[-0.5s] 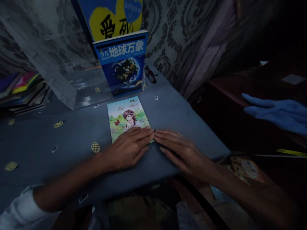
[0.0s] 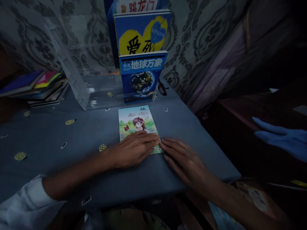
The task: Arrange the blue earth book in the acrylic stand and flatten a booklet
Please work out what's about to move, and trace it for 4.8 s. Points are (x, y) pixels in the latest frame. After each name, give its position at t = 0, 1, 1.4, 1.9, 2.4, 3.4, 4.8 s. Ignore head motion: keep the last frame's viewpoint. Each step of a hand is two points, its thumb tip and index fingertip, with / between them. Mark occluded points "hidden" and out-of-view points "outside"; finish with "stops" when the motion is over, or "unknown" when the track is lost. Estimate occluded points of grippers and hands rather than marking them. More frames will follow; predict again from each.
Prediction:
left hand: (155, 148)/(161, 143) (118, 119)/(123, 112) (116, 122)/(121, 117) (117, 143)/(125, 137) (113, 169)/(128, 160) (157, 162)/(165, 155) (135, 126)/(138, 116)
right hand: (166, 154)/(155, 144) (130, 118)/(129, 112) (121, 127)/(114, 123) (126, 151)/(117, 147) (138, 172)/(124, 164) (174, 162)/(161, 154) (175, 161)/(162, 153)

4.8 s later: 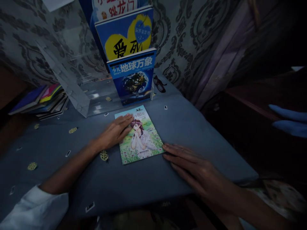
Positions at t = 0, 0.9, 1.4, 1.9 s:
left hand: (133, 129)/(136, 118) (116, 132)/(118, 120) (119, 131)/(119, 120) (124, 129)/(121, 120)
right hand: (176, 163)/(161, 156) (108, 136)/(113, 117) (135, 133)/(139, 118) (134, 144)/(138, 126)

